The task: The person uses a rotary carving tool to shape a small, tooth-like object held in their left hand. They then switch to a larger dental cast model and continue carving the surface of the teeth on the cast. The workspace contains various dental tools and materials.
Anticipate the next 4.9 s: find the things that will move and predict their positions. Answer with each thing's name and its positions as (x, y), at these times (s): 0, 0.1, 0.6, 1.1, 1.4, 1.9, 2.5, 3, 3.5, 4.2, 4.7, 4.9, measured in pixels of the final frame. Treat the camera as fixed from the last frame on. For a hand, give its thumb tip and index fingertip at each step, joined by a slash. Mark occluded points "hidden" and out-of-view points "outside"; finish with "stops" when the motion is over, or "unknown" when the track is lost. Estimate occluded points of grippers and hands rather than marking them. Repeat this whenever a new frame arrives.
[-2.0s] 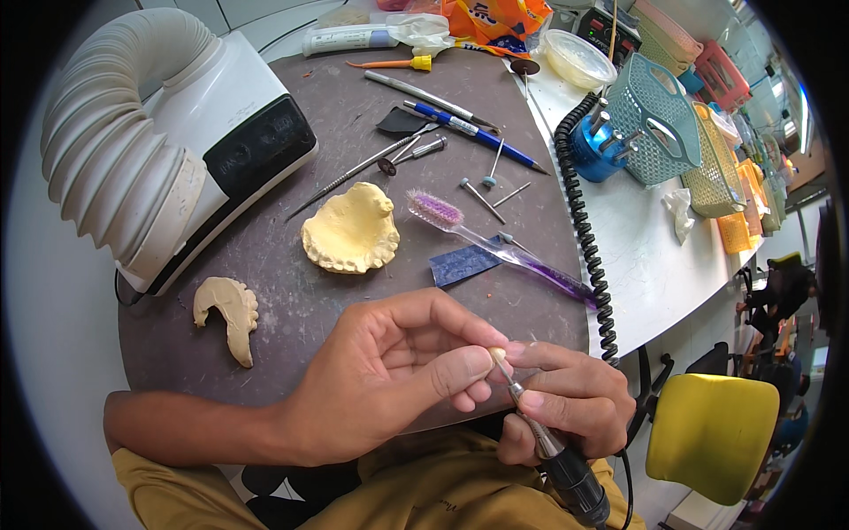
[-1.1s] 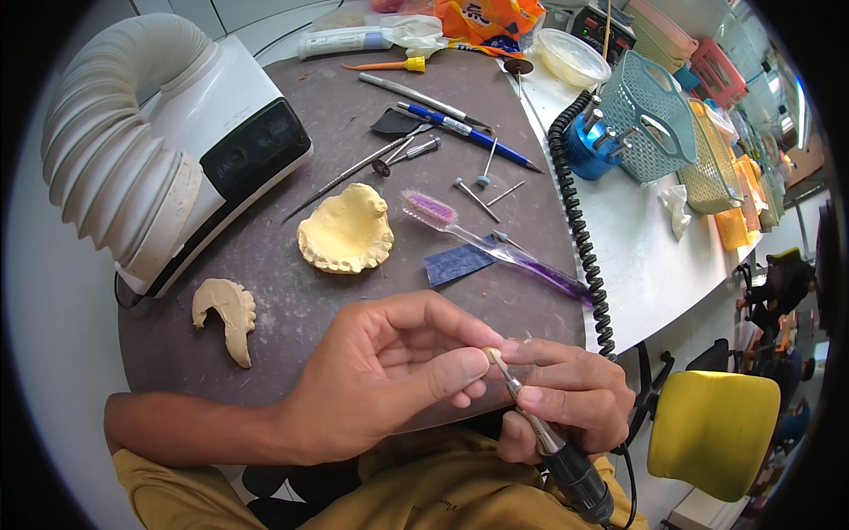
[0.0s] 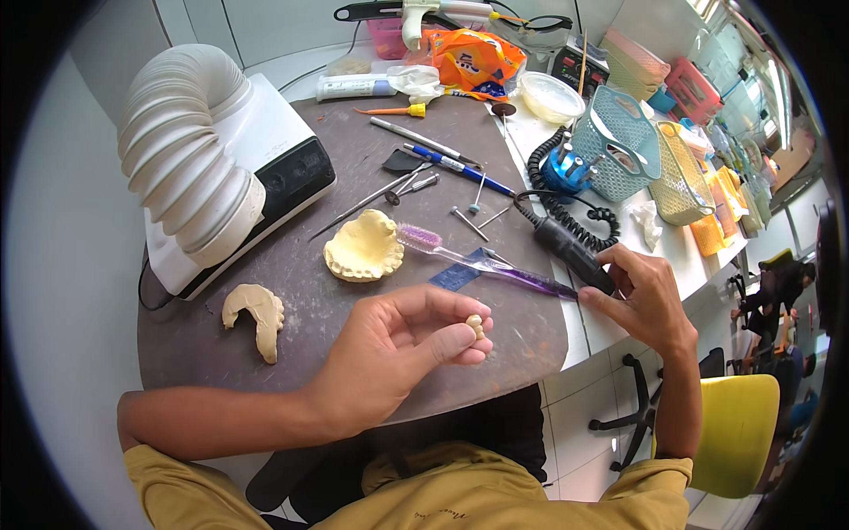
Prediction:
small ivory dental bridge: (475, 326) (478, 326) (476, 320) (476, 323) (481, 331) (487, 330) (482, 328) (483, 329) (490, 332) (487, 333) (492, 337) (492, 338)
black rotary carving handpiece: (581, 262) (581, 263) (550, 232) (550, 232) (550, 232) (570, 266) (691, 291) (596, 375) (571, 363) (579, 403) (571, 418) (571, 417)
purple toothbrush: (488, 268) (488, 268) (481, 250) (571, 340) (491, 255) (482, 276) stops
left hand: (473, 333)/(483, 316) (475, 334)/(485, 316) (472, 333)/(481, 312) (473, 334)/(483, 318) (479, 339)/(488, 322) (477, 335)/(492, 318) (475, 334)/(493, 318) (475, 345)/(477, 318) (473, 356)/(481, 332) (477, 349)/(493, 311) (482, 355)/(499, 319) (483, 355)/(499, 322)
right hand: (589, 294)/(607, 274) (589, 295)/(608, 272) (526, 280)/(516, 249) (594, 344)/(585, 328) (527, 288)/(524, 263) (583, 286)/(614, 283) (669, 325)/(660, 311) (547, 371)/(556, 328) (496, 333)/(525, 313) (512, 396)/(538, 351) (498, 398)/(537, 372) (499, 400)/(534, 375)

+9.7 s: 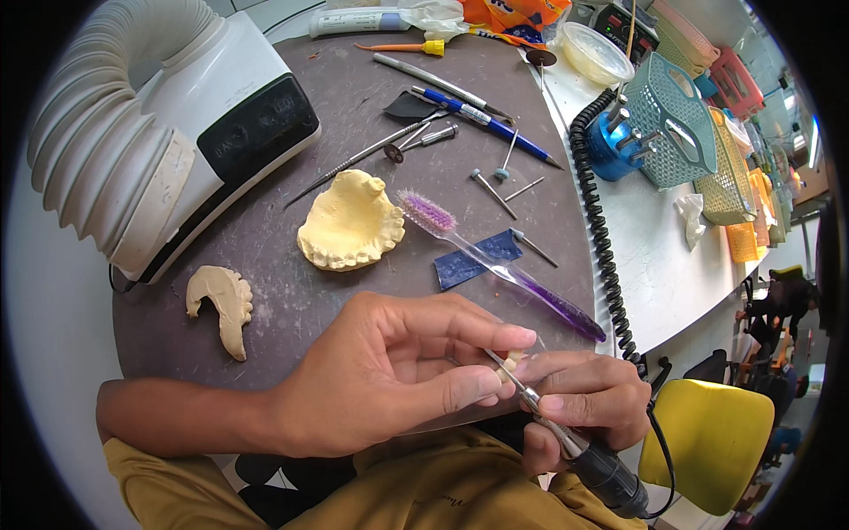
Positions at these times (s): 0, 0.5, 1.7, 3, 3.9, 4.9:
small ivory dental bridge: (509, 364) (508, 365) (510, 364) (498, 339) (497, 337) (490, 345)
black rotary carving handpiece: (589, 460) (591, 459) (596, 460) (605, 246) (604, 254) (599, 250)
purple toothbrush: (501, 269) (501, 269) (501, 269) (501, 269) (602, 351) (509, 289)
left hand: (487, 388)/(524, 338) (485, 391)/(523, 341) (488, 388)/(522, 342) (486, 355)/(508, 310) (485, 348)/(502, 314) (477, 351)/(484, 319)
right hand: (504, 429)/(546, 407) (508, 426)/(546, 408) (517, 440)/(552, 407) (607, 289)/(636, 258) (616, 346)/(614, 336) (596, 308)/(640, 297)

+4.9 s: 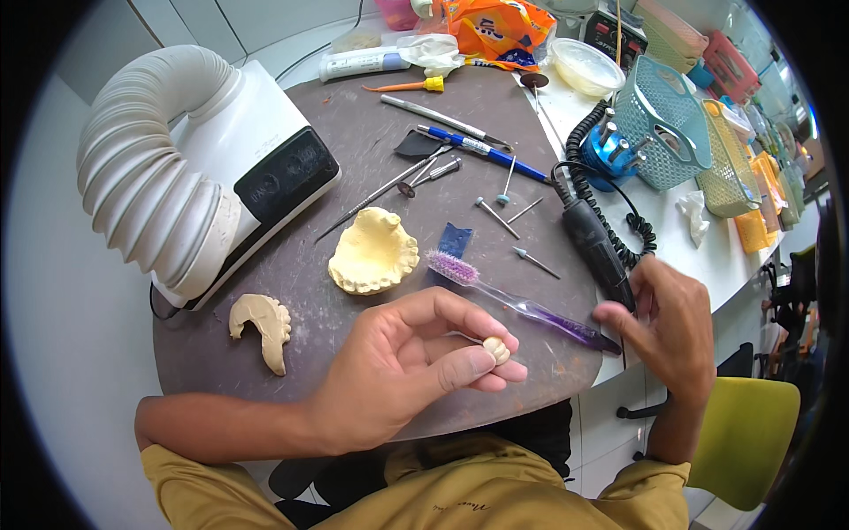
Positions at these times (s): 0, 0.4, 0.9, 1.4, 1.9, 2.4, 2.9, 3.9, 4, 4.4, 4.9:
small ivory dental bridge: (496, 350) (499, 349) (505, 359) (507, 364) stops
black rotary carving handpiece: (601, 257) (660, 272) (643, 433) (578, 466) (574, 463) (572, 461) (569, 461) (569, 460) (568, 459) (574, 460) (575, 462)
left hand: (485, 355)/(491, 328) (483, 364)/(490, 336) (489, 374)/(503, 349) (486, 386)/(504, 352) (489, 388)/(501, 358) stops
right hand: (602, 312)/(644, 298) (649, 326)/(659, 317) (583, 450)/(591, 387) (504, 428)/(552, 411) (505, 428)/(541, 415) stops

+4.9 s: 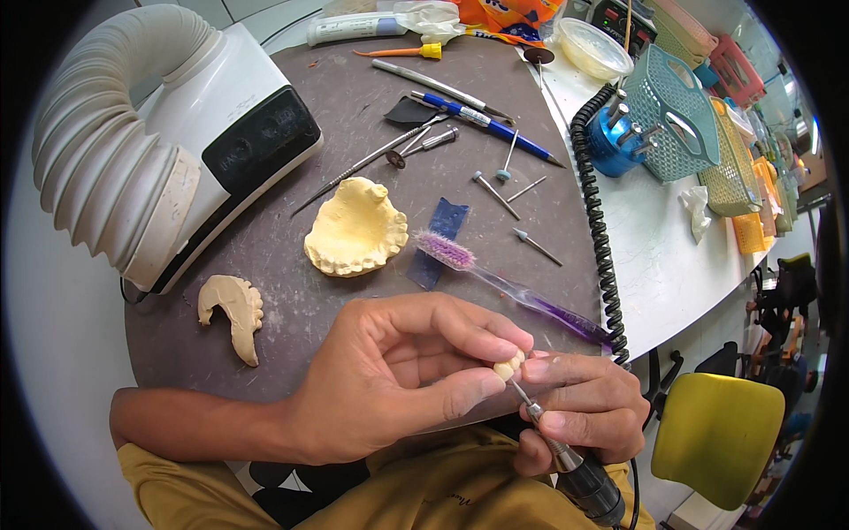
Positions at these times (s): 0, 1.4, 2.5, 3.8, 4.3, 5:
black rotary carving handpiece: (578, 472) (623, 445) (617, 397) (609, 403) (597, 462) (583, 464)
left hand: (486, 388)/(498, 359) (483, 393)/(494, 348) (484, 377)/(502, 334) (487, 393)/(500, 340) (491, 397)/(513, 351) (496, 392)/(515, 355)
right hand: (504, 430)/(539, 419) (563, 420)/(606, 375) (528, 357)/(542, 351) (512, 373)/(545, 343) (524, 420)/(565, 401) (507, 433)/(552, 412)

